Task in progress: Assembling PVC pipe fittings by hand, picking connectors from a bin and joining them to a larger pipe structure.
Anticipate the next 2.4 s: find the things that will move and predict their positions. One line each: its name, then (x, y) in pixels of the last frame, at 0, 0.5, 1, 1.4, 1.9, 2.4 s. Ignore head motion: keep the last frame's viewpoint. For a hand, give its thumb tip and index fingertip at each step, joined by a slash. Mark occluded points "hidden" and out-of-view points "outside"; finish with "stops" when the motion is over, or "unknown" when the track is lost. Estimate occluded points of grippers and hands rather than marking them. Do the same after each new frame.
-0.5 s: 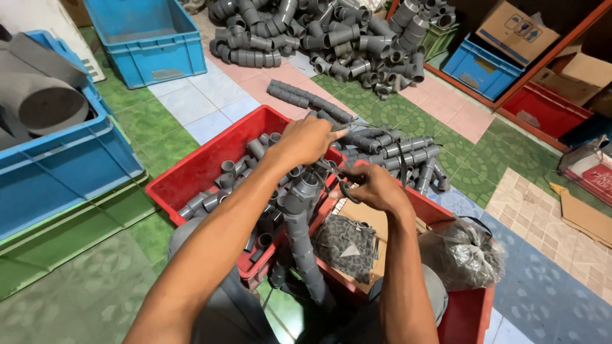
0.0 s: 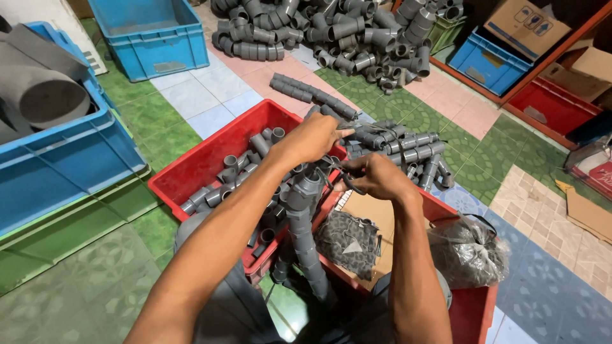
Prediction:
dark-handled scissors: (342, 172) (343, 171) (367, 182) (376, 233) (350, 236) (350, 236)
thin black cord: (334, 160) (333, 160) (360, 175) (378, 209) stops
left hand: (344, 138)/(329, 153) (347, 138)/(329, 152) (377, 156)/(367, 157) (374, 223)/(363, 201) (298, 274)/(291, 274) (295, 235)/(289, 230)
right hand: (335, 189)/(335, 171) (336, 188)/(337, 174) (352, 196)/(356, 183) (375, 243)/(378, 229) (308, 291)/(318, 263) (309, 295)/(319, 268)

